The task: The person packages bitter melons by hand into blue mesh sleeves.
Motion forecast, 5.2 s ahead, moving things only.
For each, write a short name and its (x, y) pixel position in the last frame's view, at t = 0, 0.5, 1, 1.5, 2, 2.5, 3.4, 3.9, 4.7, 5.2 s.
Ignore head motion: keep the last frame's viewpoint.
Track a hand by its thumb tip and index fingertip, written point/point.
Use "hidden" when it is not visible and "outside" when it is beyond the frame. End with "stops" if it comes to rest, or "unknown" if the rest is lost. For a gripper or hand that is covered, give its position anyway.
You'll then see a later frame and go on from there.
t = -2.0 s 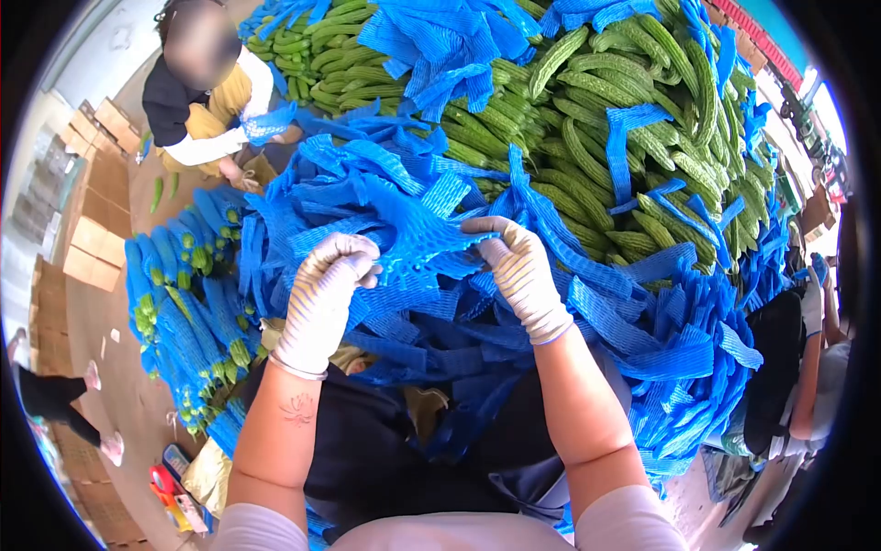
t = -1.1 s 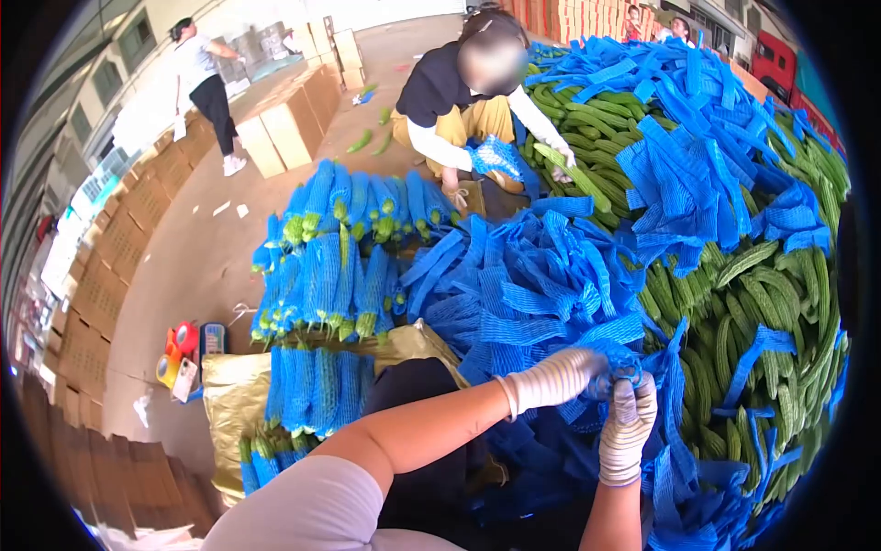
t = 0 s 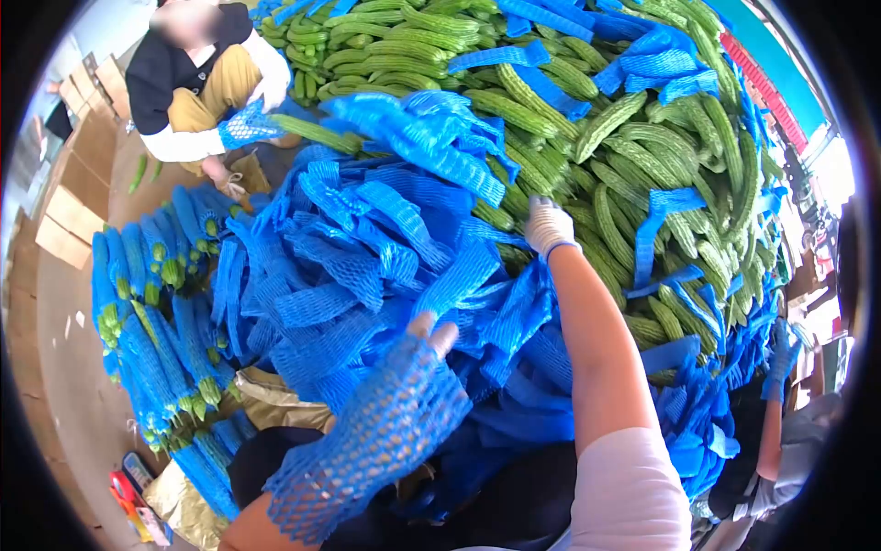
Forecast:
blue mesh sleeve: (372, 438) (381, 442) (316, 487) (360, 446) (389, 450) (497, 376) (119, 481) (179, 498) (202, 491) (199, 489)
green bitter melon: (523, 168) (539, 208) (571, 429) (480, 344) (461, 426) (512, 413) (127, 533) (160, 521) (178, 508) (187, 497)
bunch of blue mesh sleeves: (420, 135) (416, 163) (416, 163) (416, 163) (416, 163) (416, 163) hidden hidden hidden hidden
left hand: (452, 399)/(450, 330) (461, 411)/(472, 351) (442, 537)/(485, 407) (428, 385)/(434, 343) (429, 414)/(455, 395) (457, 508)/(458, 453) (115, 500)/(121, 481) (188, 505)/(178, 501) (221, 519)/(212, 518) (221, 514)/(217, 511)
right hand: (527, 219)/(533, 202) (570, 239)/(581, 238) (694, 465)/(675, 417) (464, 475)/(508, 382) (473, 398)/(470, 386) (549, 368)/(513, 347) (530, 405)/(517, 362) (504, 408)/(509, 371) (531, 408)/(519, 398) (455, 445)/(456, 413)

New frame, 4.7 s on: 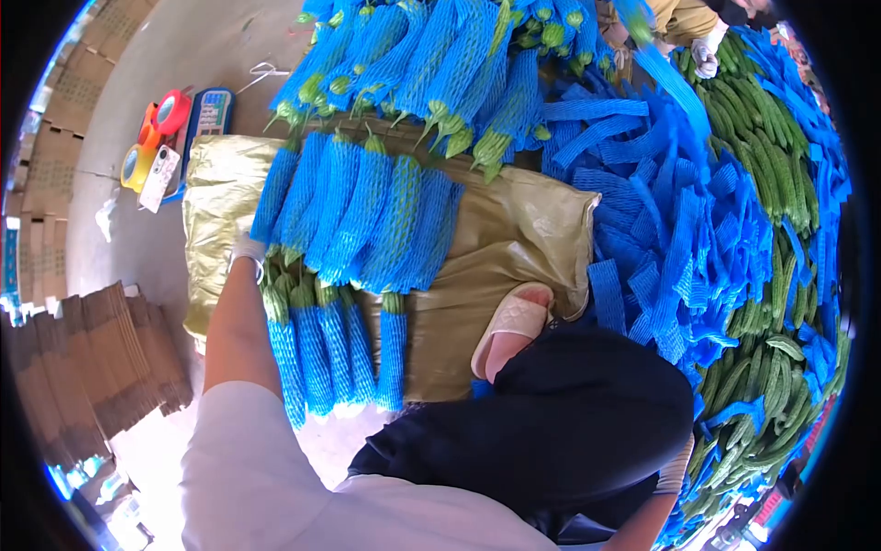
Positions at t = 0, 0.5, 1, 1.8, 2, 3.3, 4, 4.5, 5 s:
green bitter melon: (271, 202) (322, 208) (322, 208) hidden hidden hidden hidden hidden hidden
blue mesh sleeve: hidden hidden hidden (700, 384) (700, 384) (759, 416) (735, 431) (738, 432) (731, 421)
left hand: (260, 241)/(246, 230) (271, 238)/(264, 230) (438, 152)/(448, 117) (644, 272)/(640, 255) (617, 276)/(613, 262) (772, 417)/(768, 399) (748, 437)/(752, 428) (765, 425)/(756, 420) (720, 491)/(743, 482)
right hand: (672, 426)/(669, 413) (670, 412)/(681, 394) (643, 333)/(670, 307) (685, 432)/(692, 412) (686, 437)/(695, 416) (742, 451)/(757, 407) (748, 436)/(747, 405) (741, 437)/(744, 411) (711, 408)/(716, 398)

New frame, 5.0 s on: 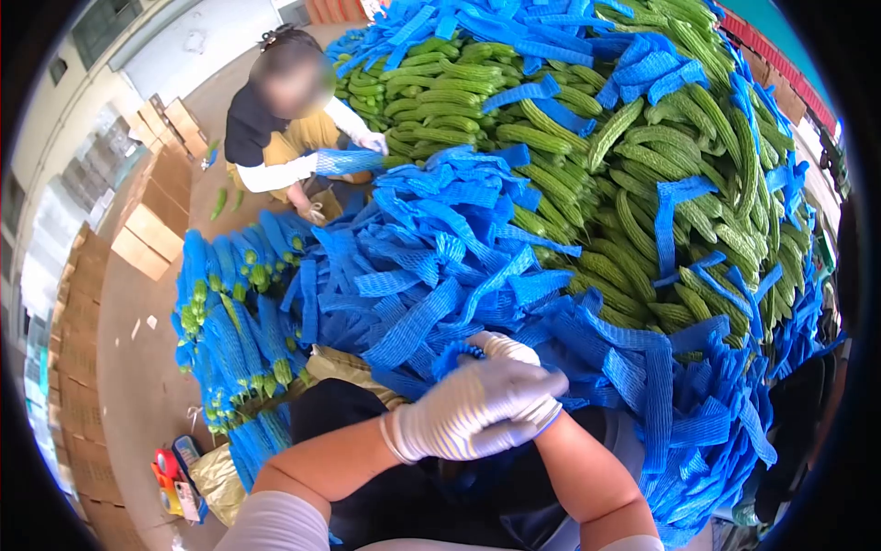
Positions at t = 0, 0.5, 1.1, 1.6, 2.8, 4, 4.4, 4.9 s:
blue mesh sleeve: (461, 358) (490, 290) (495, 343) (469, 334) (450, 356) (391, 365) (405, 377) (437, 352)
green bitter melon: hidden hidden hidden hidden (628, 216) (533, 344) (514, 342) (489, 293)
left hand: (529, 420)/(554, 374) (482, 348)/(486, 332) (448, 384)/(457, 358) (427, 345)/(441, 328) (468, 318)/(499, 309) (463, 341)/(484, 309) (489, 342)/(500, 302) (491, 332)/(502, 300)
right hand: (472, 360)/(473, 345) (498, 333)/(498, 313) (467, 389)/(469, 364) (454, 415)/(437, 396) (614, 250)/(619, 234) (593, 390)/(553, 357) (539, 337)/(533, 315) (497, 311)/(494, 313)

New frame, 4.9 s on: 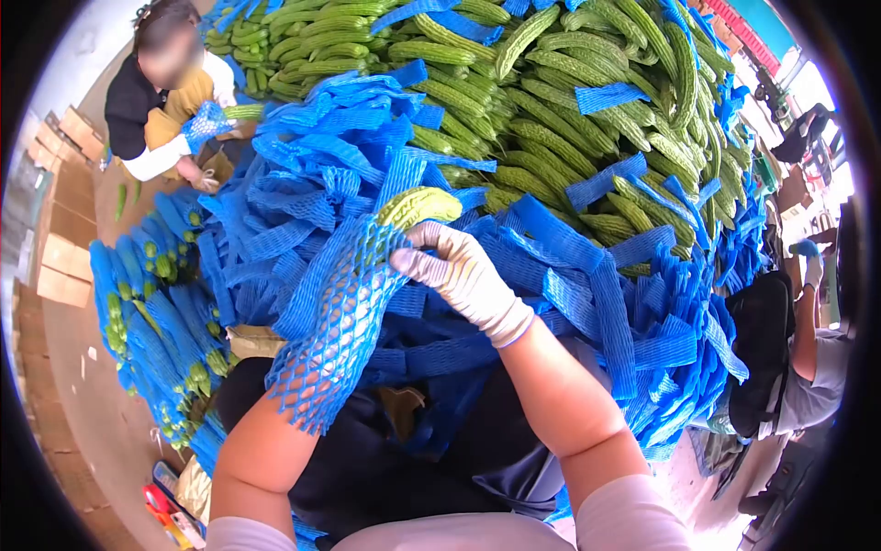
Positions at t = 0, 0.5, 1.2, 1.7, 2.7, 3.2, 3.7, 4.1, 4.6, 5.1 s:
blue mesh sleeve: (337, 317) (391, 275) (368, 228) (385, 215) (357, 243) (343, 237) (406, 296) (360, 302) (320, 337) (133, 449)
green bitter melon: (385, 231) (407, 243) (372, 218) (390, 204) (361, 230) (342, 227) (393, 284) (352, 300) (316, 321) (118, 465)
left hand: (399, 278)/(405, 236) (380, 297)/(392, 268) (314, 295)/(330, 259) (325, 274)/(352, 245) (293, 311)/(332, 265) (274, 321)/(295, 267) (332, 300)/(334, 302) (333, 286)/(321, 274) (271, 272)/(317, 262) (103, 436)/(114, 414)
right hand: (397, 253)/(396, 255) (453, 187)/(456, 188) (460, 208)/(435, 203) (474, 197)/(465, 189) (465, 216)/(443, 224) (473, 212)/(470, 213) (398, 327)/(395, 259) (390, 346)/(388, 273) (360, 357)/(355, 278) (410, 277)/(415, 219)

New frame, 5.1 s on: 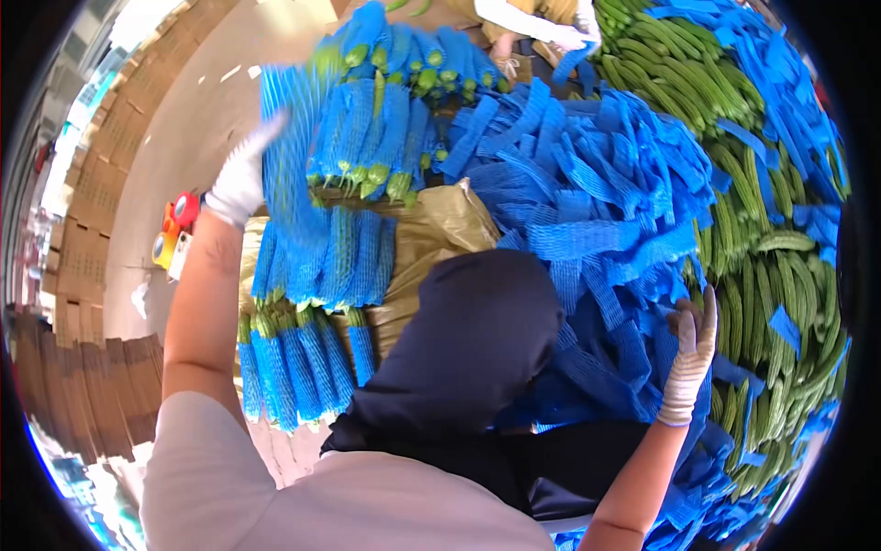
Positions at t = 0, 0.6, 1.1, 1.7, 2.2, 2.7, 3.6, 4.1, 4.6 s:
blue mesh sleeve: (292, 158) (272, 240) hidden hidden hidden hidden hidden hidden hidden
green bitter melon: (295, 149) (272, 238) hidden hidden hidden hidden hidden hidden hidden
blue mesh sleeve: (585, 238) (585, 238) (585, 238) (669, 272) (683, 255) (686, 261) (658, 239) (636, 231) (577, 251)
left hand: (281, 112)/(311, 114) (281, 245)/(262, 225) (336, 164)/(334, 145) (670, 292)/(697, 275) (714, 262)/(707, 268) (708, 326)/(723, 317) (694, 269)/(710, 261) (700, 245)/(719, 237) (666, 256)/(676, 238)
right hand: (688, 314)/(708, 287) (650, 337)/(669, 307) (584, 288)/(603, 256) (708, 280)/(708, 269) (718, 296)/(728, 275) (699, 287)/(705, 279) (651, 308)/(648, 297) (636, 333)/(635, 319) (713, 266)/(715, 262)

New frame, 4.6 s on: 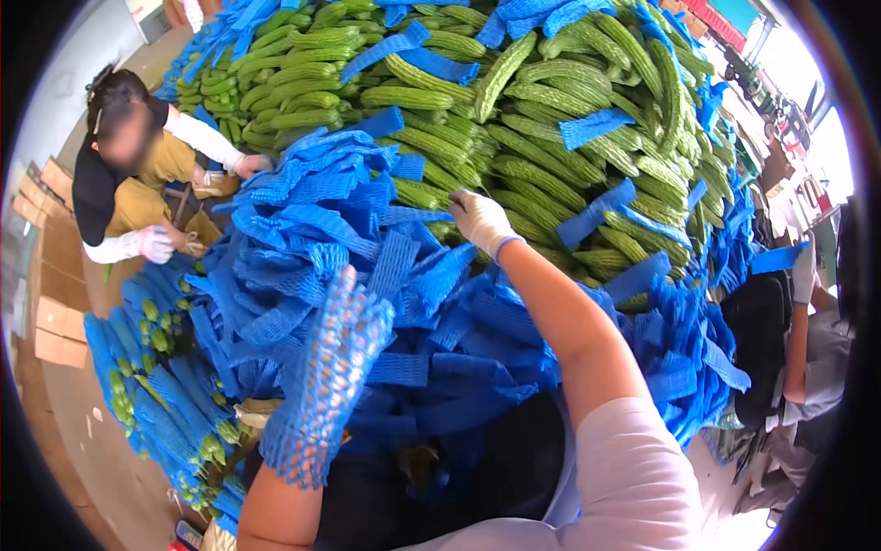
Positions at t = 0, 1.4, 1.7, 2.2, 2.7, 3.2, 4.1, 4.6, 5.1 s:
blue mesh sleeve: (325, 383) (372, 380) (347, 379) (382, 349) (358, 368) (188, 526) hidden hidden hidden
green bitter melon: (447, 229) (447, 315) (370, 315) (389, 382) (343, 444) (191, 532) hidden hidden hidden
blue mesh sleeve: hidden hidden hidden hidden hidden hidden (314, 389) (383, 341) (398, 322)
left hand: (370, 315)/(361, 288) (431, 371)/(441, 330) (386, 342)/(366, 297) (367, 431)/(371, 403) (295, 506)/(289, 446) (198, 534)/(177, 523) (194, 486)/(173, 456) (377, 413)/(377, 388) (406, 378)/(410, 368)
right hand: (449, 210)/(450, 199) (509, 296)/(532, 248) (395, 369)/(400, 358) (443, 288)/(449, 288) (344, 460)/(327, 382) (401, 479)/(387, 406) (315, 394)/(325, 342) (404, 410)/(390, 332) (429, 357)/(420, 331)

